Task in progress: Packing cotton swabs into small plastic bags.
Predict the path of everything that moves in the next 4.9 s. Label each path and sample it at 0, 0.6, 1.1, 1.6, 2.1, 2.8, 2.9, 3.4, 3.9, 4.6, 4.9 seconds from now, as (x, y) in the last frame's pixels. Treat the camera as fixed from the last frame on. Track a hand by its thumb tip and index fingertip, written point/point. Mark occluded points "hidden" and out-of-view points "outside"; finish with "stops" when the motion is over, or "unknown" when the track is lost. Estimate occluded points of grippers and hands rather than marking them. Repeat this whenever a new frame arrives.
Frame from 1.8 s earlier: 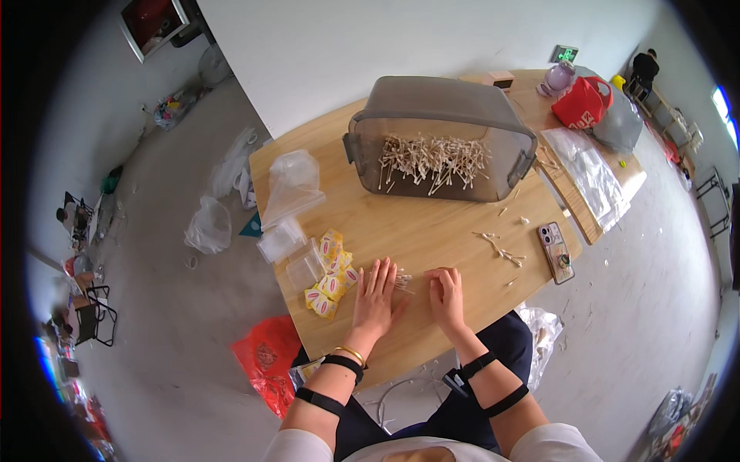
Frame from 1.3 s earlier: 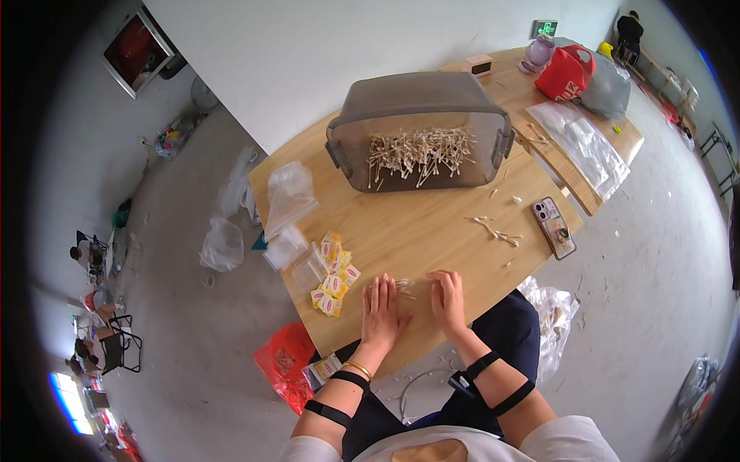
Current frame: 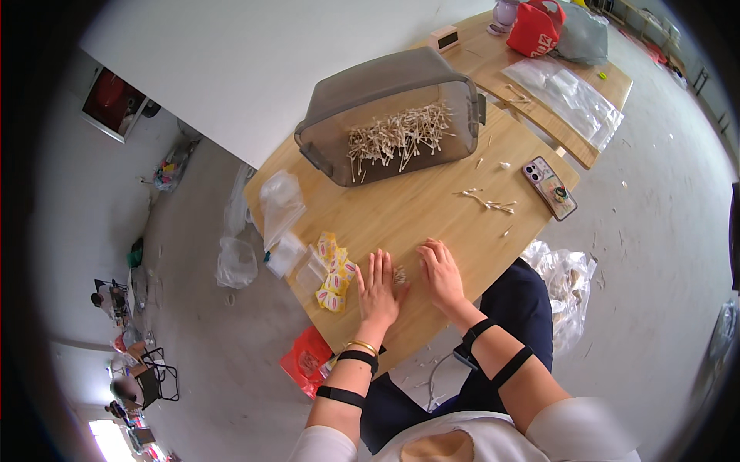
bunch of cotton swabs: (393, 277) (391, 291) (389, 286) (391, 284) (392, 286) (392, 281) (392, 283) (392, 284) (397, 290) (404, 293) (405, 290)
left hand: (409, 286)/(387, 255) (405, 312)/(399, 284) (415, 306)/(394, 275) (412, 313)/(392, 282) (390, 304)/(386, 299) (415, 295)/(392, 267) (417, 298)/(392, 270) (417, 302)/(391, 273) (402, 301)/(374, 273) (423, 309)/(394, 278) (427, 305)/(396, 274)
right hand: (423, 262)/(420, 250) (419, 263)/(419, 251) (417, 263)/(419, 250) (416, 263)/(418, 250) (417, 264)/(419, 251) (416, 262)/(418, 250) (416, 264)/(419, 250) (419, 262)/(419, 250) (423, 265)/(421, 251) (444, 274)/(436, 260) (443, 281)/(437, 268)

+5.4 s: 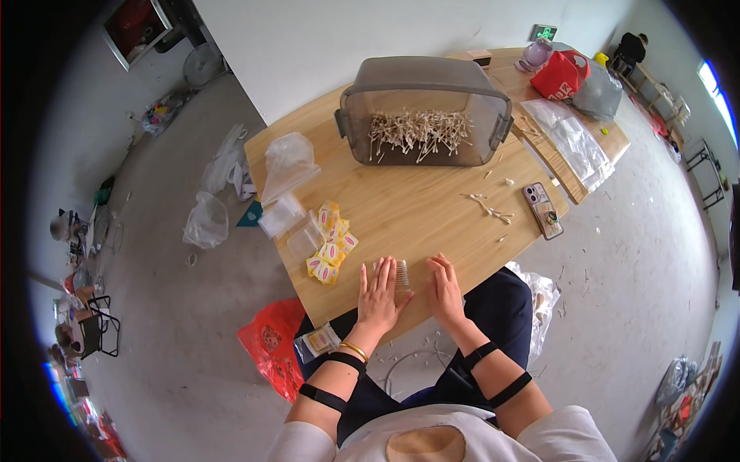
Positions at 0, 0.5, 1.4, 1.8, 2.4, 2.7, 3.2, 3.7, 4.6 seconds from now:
bunch of cotton swabs: (394, 274) (392, 276) (397, 284) (400, 287) (391, 293) (398, 299) (368, 314) (344, 328) (324, 337)
left hand: (412, 294)/(391, 259) (394, 317)/(370, 289) unknown
right hand: (432, 278)/(430, 262) (405, 282)/(398, 267) (409, 280)/(400, 270) (419, 282)/(409, 263) (392, 310)/(399, 270) (394, 307)/(398, 271) (371, 326)/(372, 288) (353, 338)/(346, 306) (339, 343)/(339, 307)

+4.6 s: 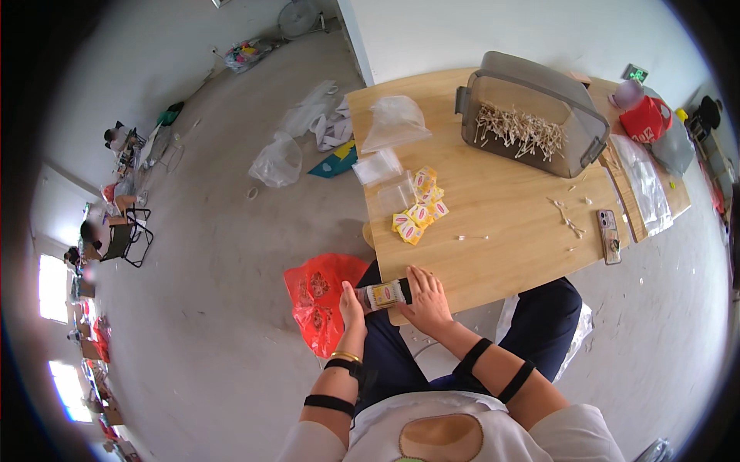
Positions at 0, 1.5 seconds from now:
bunch of cotton swabs: (383, 295) (336, 291)
small plastic bag with yellow label: (379, 296) (336, 292)
left hand: (351, 280)/(363, 289) (337, 291)/(340, 280)
right hand: (398, 304)/(409, 269) (360, 290)/(365, 288)

